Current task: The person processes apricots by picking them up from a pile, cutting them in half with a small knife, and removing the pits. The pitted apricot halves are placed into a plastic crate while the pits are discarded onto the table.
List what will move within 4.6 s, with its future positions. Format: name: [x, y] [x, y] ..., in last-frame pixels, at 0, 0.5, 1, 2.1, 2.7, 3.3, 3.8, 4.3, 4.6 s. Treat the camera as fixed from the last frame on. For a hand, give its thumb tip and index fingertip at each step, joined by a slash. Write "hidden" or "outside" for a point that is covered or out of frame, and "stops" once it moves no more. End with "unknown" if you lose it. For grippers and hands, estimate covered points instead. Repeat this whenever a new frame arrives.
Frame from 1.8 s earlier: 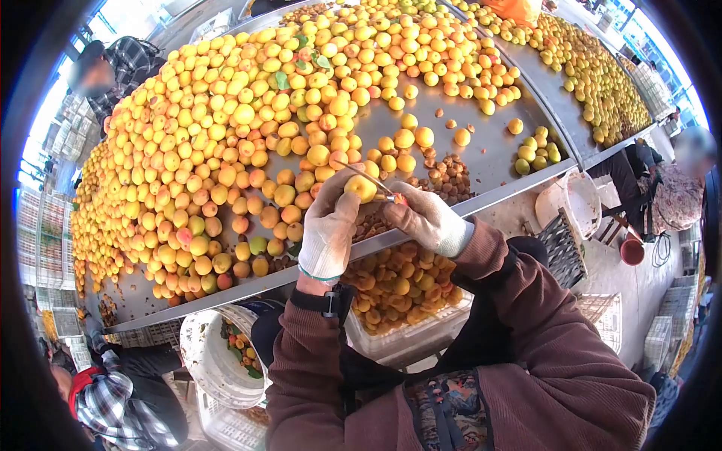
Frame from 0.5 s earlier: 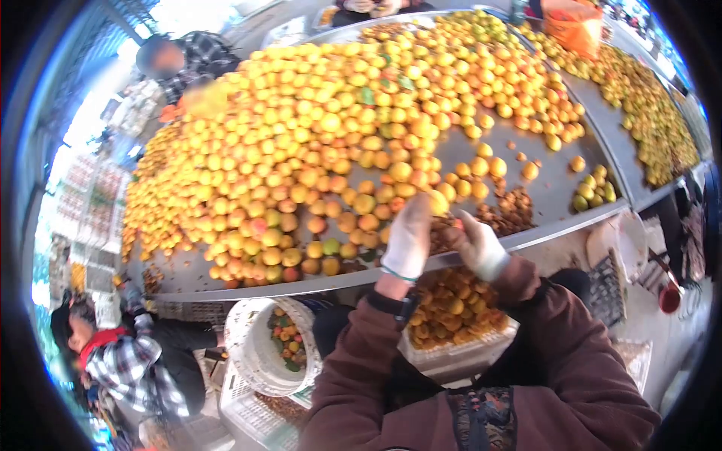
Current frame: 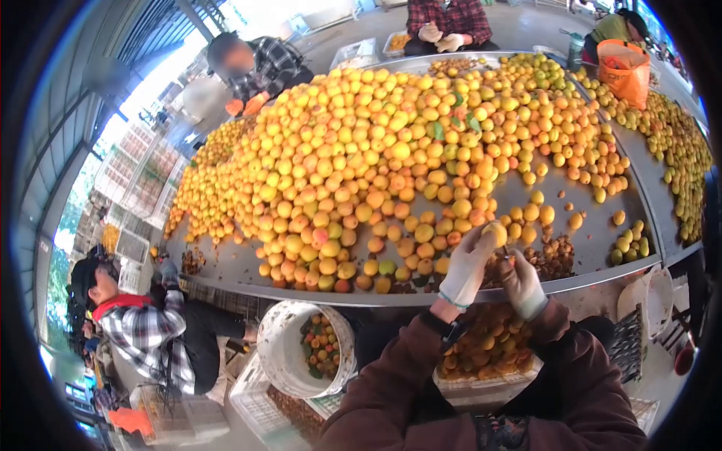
small curved knife with red handle: [507, 255] [506, 248] [502, 249] [524, 226] [503, 242] [530, 232] [554, 220] [569, 228] [567, 222]
yellow apricot: [494, 235] [494, 230] [491, 233] [514, 238] [504, 248] [496, 257] [503, 265] [522, 287] [521, 288]
left hand: [490, 233]/[494, 220] [496, 235]/[492, 215] [488, 234]/[488, 227] [511, 244]/[513, 235] [502, 266]/[500, 257] [490, 241]/[503, 250] [497, 245]/[512, 255] [534, 291]/[533, 263] [535, 281]/[533, 264]
right hand: [501, 262]/[500, 256] [502, 256]/[504, 259] [499, 259]/[507, 255] [521, 239]/[525, 238] [505, 258]/[516, 252] [522, 241]/[520, 241] [544, 224]/[539, 231] [552, 225]/[545, 229] [550, 214]/[549, 224]

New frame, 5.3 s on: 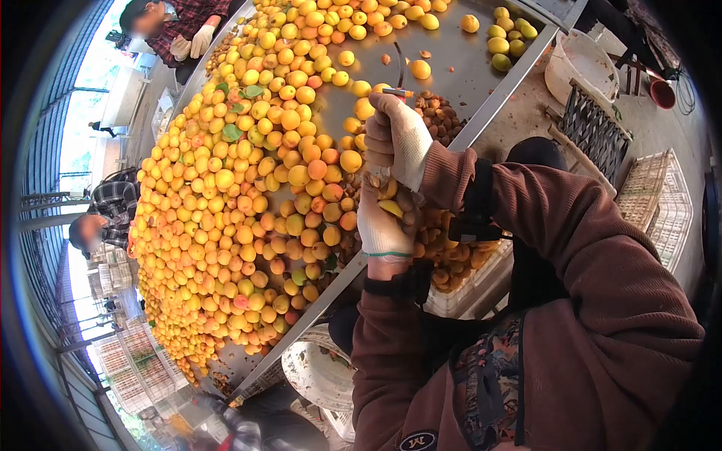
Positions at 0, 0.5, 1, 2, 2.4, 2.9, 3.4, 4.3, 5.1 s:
small curved knife with red handle: [398, 91] [396, 36] [366, 89] [354, 191] [348, 202] [343, 199] [337, 198] [338, 200] [336, 205]
yellow-orange apricot: hidden hidden [362, 130] [322, 196] [312, 206] [315, 195] [312, 198] [313, 201] [306, 205]
left hand: [368, 178]/[393, 181] [374, 185]/[392, 184] [361, 185]/[383, 173] [319, 206]/[309, 181] [309, 215]/[286, 190] [313, 198]/[298, 179] [316, 201]/[319, 188] [301, 205]/[323, 194] [280, 216]/[312, 187]
right hand: [371, 103]/[388, 123] [399, 47]/[405, 43] [366, 132]/[354, 113] [358, 209]/[359, 196] [351, 216]/[358, 214] [346, 215]/[351, 203] [342, 216]/[347, 201] [339, 213]/[341, 203] [350, 214]/[345, 194]

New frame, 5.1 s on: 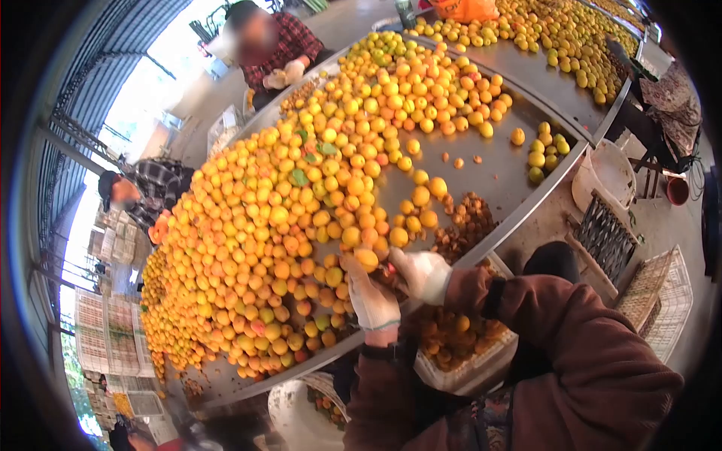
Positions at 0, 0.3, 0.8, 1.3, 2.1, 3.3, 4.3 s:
small curved knife with red handle: [385, 268] [384, 270] [395, 242] [392, 303] [423, 205] [443, 201] [428, 188]
yellow-orange apricot: [364, 260] [363, 264] [389, 243] [394, 260] [403, 286] [428, 285] [380, 263]
left hand: [342, 263]/[372, 248] [342, 266]/[369, 254] [395, 263]/[395, 249] [397, 276]/[415, 273] [380, 265]/[406, 264] [409, 255]/[425, 251] [391, 253]/[385, 249]
right hand: [394, 279]/[395, 261] [393, 285]/[396, 268] [392, 257]/[403, 254] [402, 295]/[402, 284] [405, 230]/[411, 232] [418, 209]/[431, 229] [436, 199]/[435, 184]

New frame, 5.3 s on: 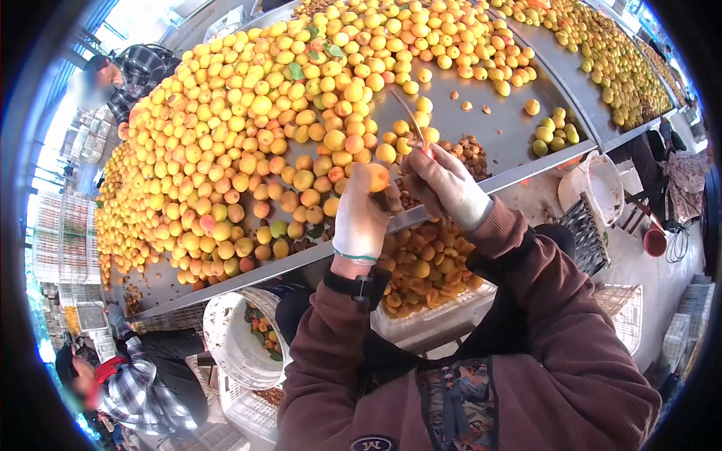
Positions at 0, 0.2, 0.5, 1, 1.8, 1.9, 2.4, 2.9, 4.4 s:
small curved knife with red handle: [421, 142] [394, 174] [392, 173] [386, 171] [374, 157] [371, 156] [364, 171] [369, 174] [375, 166]
orange apricot: [376, 177] [364, 180] [367, 178] [365, 178] [351, 160] [347, 159] [339, 159] [343, 162] [369, 175]
left hand: [364, 167]/[388, 167] [334, 165]/[373, 164] [337, 167]/[371, 157] [342, 167]/[372, 166] [357, 154]/[358, 154] [356, 151]/[353, 153] [315, 151]/[350, 156] [356, 163]/[342, 143] [352, 173]/[371, 165]
right hand: [413, 162]/[407, 168] [396, 188]/[389, 192] [391, 188]/[384, 192] [384, 182]/[378, 187] [370, 165]/[372, 168] [373, 164]/[383, 165] [364, 181]/[362, 179] [370, 184]/[364, 185] [371, 196]/[378, 162]

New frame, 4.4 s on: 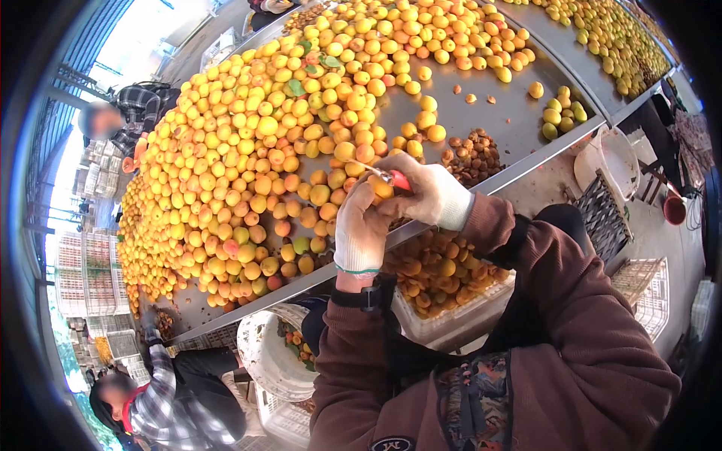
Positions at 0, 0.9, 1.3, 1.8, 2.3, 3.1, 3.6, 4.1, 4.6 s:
small curved knife with red handle: [386, 176] [409, 133] [383, 157] [372, 180] [386, 158] [410, 129] [410, 152] [389, 181] [389, 176]
orange apricot: [381, 186] [359, 192] [375, 171] [370, 192] [384, 190] hidden hidden hidden hidden
red-blushed apricot: hidden hidden hidden hidden hidden [375, 208] [376, 191] [364, 181] [369, 185]
left hand: [364, 186]/[382, 175] [355, 187]/[367, 170] [373, 175]/[371, 164] [382, 176]/[378, 170] [392, 184]/[388, 178] [374, 214]/[367, 200] [377, 200]/[365, 184] [354, 186]/[368, 176] [361, 189]/[374, 177]
right hand: [386, 206]/[388, 172] [405, 160]/[393, 156] [385, 182]/[394, 164] [396, 199]/[407, 179] [402, 186]/[413, 174] [413, 151]/[419, 145] [408, 171]/[410, 172] [392, 194]/[390, 201] [394, 189]/[387, 200]

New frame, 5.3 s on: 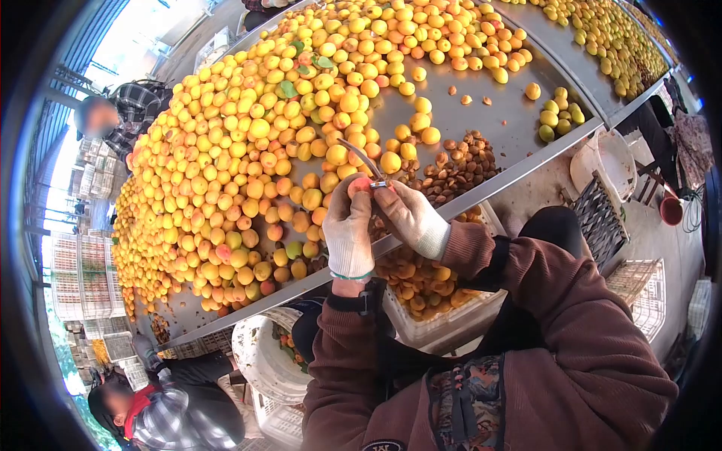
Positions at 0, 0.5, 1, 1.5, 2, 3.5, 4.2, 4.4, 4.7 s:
small curved knife with red handle: [380, 182] [374, 187] [373, 197] [368, 200] [368, 202] [367, 190] [365, 199] [369, 177] [367, 190]
red-blushed apricot: [359, 187] [337, 180] [349, 180] [338, 180] [343, 189] [340, 177] [326, 191] [366, 191] hidden
left hand: [360, 185]/[364, 179] [329, 184]/[341, 167] [338, 184]/[356, 167] [325, 181]/[347, 172] [337, 187]/[357, 180] [331, 176]/[339, 168] [305, 191]/[344, 175] [337, 184]/[364, 175] [359, 187]/[371, 184]
right hand: [379, 192]/[371, 198] [376, 200]/[369, 193] [373, 207]/[367, 202] [365, 212]/[368, 199] [367, 218]/[373, 197] [365, 205]/[370, 198] [372, 217]/[382, 199] [366, 209]/[374, 178] [373, 211]/[376, 186]

